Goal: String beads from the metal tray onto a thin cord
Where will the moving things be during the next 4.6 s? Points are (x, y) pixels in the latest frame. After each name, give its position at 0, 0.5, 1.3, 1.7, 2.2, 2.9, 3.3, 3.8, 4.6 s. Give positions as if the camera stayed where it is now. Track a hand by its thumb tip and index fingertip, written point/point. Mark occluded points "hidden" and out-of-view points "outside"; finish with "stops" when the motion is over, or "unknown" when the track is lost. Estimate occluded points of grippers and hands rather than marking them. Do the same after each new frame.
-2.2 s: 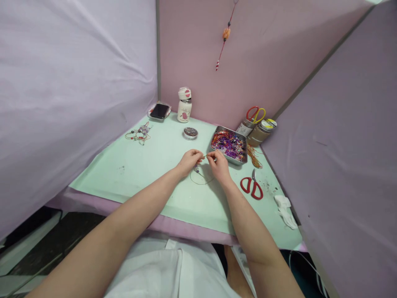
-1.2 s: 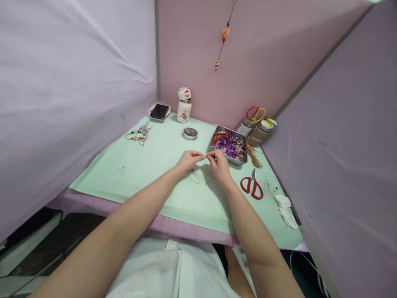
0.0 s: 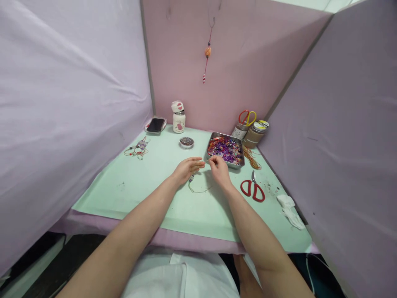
thin cord with beads: (191, 180) (191, 178) (191, 177) (193, 178) (192, 178) (192, 177) (192, 179) (194, 176) (209, 172)
right hand: (211, 161)/(210, 162) (212, 164)/(209, 161) (195, 172)/(195, 176) (197, 172)/(196, 175) (197, 173)/(196, 175) (199, 165)/(196, 165) (200, 163)/(200, 165) (201, 163)/(200, 165) (225, 163)/(220, 160)

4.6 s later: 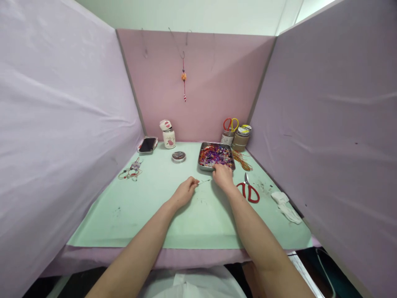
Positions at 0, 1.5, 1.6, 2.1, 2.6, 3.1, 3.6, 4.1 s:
thin cord with beads: (202, 182) (190, 195) stops
metal tray of beads: (216, 156) (214, 166) stops
left hand: (198, 185)/(197, 185) (190, 177)/(189, 178) stops
right hand: (217, 171)/(213, 169) (208, 172)/(207, 175) (210, 172)/(207, 174) (203, 172)/(199, 174) (215, 167)/(213, 167) (206, 169)/(204, 172) (202, 170)/(200, 174) (203, 171)/(200, 172)

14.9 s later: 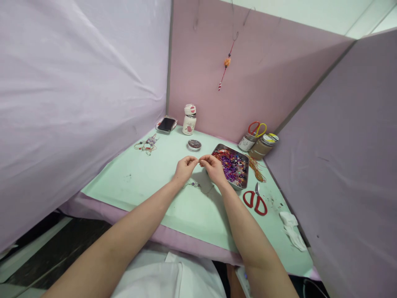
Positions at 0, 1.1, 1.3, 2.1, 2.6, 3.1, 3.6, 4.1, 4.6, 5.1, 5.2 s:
thin cord with beads: (195, 184) (195, 184) (195, 184) (195, 184) (195, 184) (195, 184) (200, 181) (198, 177) (202, 174) (201, 176) (200, 177)
left hand: (198, 160)/(198, 162) (199, 160)/(198, 162) (198, 160)/(198, 162) (198, 161)/(198, 163) (199, 161)/(198, 163) (200, 161)/(198, 163) (211, 162)/(209, 165) (207, 163)/(205, 168) (207, 163)/(205, 168) (208, 162)/(205, 165) (208, 162)/(205, 165)
right hand: (201, 161)/(201, 160) (202, 161)/(202, 160) (202, 161)/(202, 160) (201, 161)/(200, 160) (201, 161)/(200, 162) (201, 161)/(200, 161) (217, 155)/(216, 155) (213, 162)/(211, 160) (206, 163)/(205, 165) stops

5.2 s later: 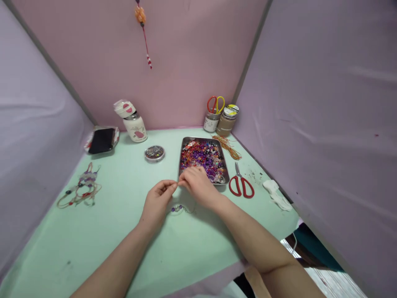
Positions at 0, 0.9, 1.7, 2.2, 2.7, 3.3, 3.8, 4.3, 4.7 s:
thin cord with beads: (177, 209) (178, 213) (173, 216) (172, 217) (173, 215) (171, 219) stops
red and white lighter: hidden hidden (194, 135) (189, 175) (186, 175) (181, 187) (178, 190) stops
left hand: (178, 184)/(176, 186) (178, 188)/(178, 189) (174, 187)/(175, 188) (170, 184)/(171, 185) (168, 183)/(168, 182) (162, 183)/(163, 183) (163, 185)/(164, 185) stops
right hand: (179, 180)/(181, 184) (220, 169)/(217, 169) (190, 136)/(188, 136) (174, 181)/(175, 180) (176, 181)/(177, 179) (184, 168)/(176, 188) (178, 176)/(177, 193) stops

